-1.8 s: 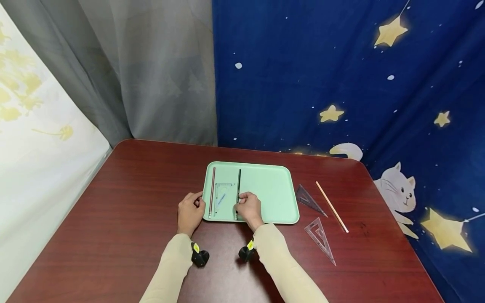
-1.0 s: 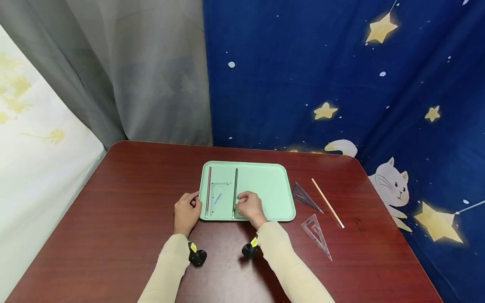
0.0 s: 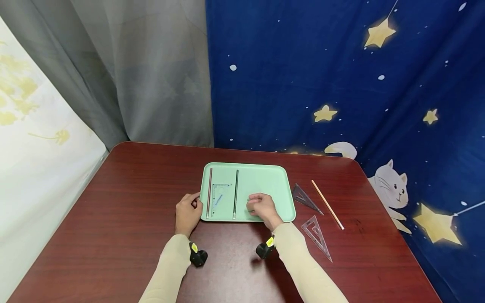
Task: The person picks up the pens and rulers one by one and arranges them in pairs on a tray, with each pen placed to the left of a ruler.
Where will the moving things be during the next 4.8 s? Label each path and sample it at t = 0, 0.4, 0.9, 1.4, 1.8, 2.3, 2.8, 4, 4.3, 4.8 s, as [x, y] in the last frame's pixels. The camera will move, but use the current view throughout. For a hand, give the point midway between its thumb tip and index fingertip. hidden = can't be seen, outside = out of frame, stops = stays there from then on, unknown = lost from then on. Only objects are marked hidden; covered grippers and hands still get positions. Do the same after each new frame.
right hand: [243, 202] [248, 203] [256, 204] [269, 207] [283, 214] [299, 223] [311, 230] [310, 238] stops

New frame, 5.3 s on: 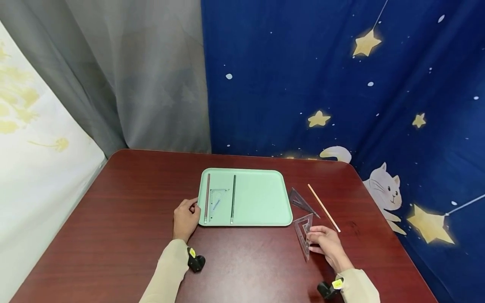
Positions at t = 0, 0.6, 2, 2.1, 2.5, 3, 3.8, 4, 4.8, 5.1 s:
clear triangle ruler: [305, 231] [301, 230] [291, 220] [289, 220] [280, 217] [269, 211] [255, 207] [252, 206] [247, 202] [247, 202]
right hand: [305, 236] [302, 232] [292, 223] [290, 222] [280, 219] [270, 216] [254, 210] [251, 207] [245, 203] [248, 203]

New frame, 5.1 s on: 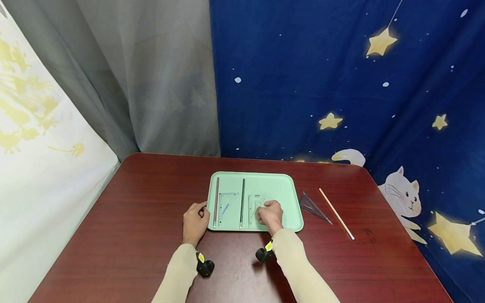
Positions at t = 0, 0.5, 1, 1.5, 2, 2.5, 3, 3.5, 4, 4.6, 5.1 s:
right hand: [257, 207] [256, 209] [257, 211] [258, 211] [267, 211] [276, 213] [286, 214] [300, 216] [315, 217] [329, 217] [340, 220]

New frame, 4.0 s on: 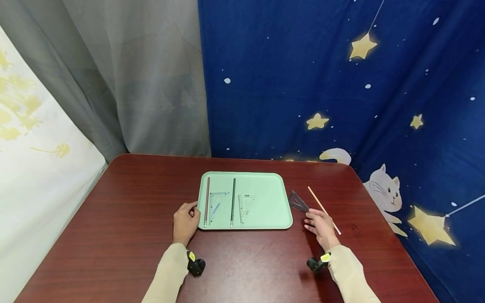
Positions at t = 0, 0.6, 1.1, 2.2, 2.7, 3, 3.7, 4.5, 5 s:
light wooden pencil: [324, 210] [324, 210] [324, 210] [323, 213] [318, 214] [315, 212] [299, 210] [283, 208] [272, 208]
right hand: [304, 214] [317, 214] [327, 216] [324, 226] [315, 226] [311, 223] [296, 220] [281, 218] [270, 218]

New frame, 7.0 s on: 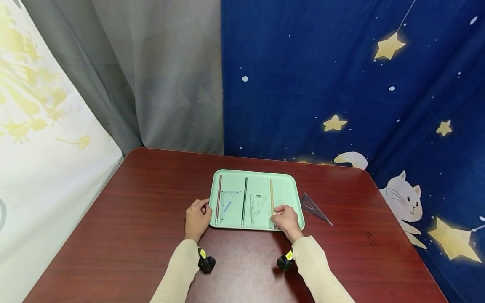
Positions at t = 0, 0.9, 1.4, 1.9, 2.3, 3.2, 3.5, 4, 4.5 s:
right hand: [269, 216] [269, 216] [275, 215] [282, 214] [290, 212] [313, 212] [315, 213] [316, 217] [316, 220]

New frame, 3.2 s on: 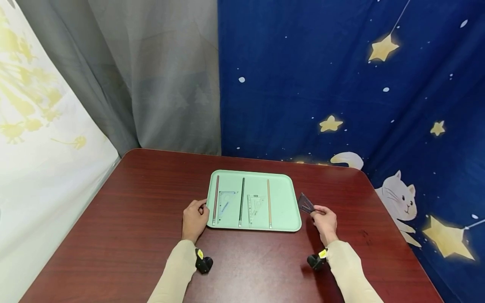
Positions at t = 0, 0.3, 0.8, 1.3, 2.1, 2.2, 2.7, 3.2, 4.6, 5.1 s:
teal tinted triangle ruler: [308, 205] [309, 207] [310, 209] [311, 211] [312, 212] [312, 212] [310, 212] [309, 211] [288, 207] [281, 208]
right hand: [310, 212] [311, 212] [313, 216] [313, 220] [312, 219] [312, 219] [309, 217] [308, 214] [288, 211] [282, 212]

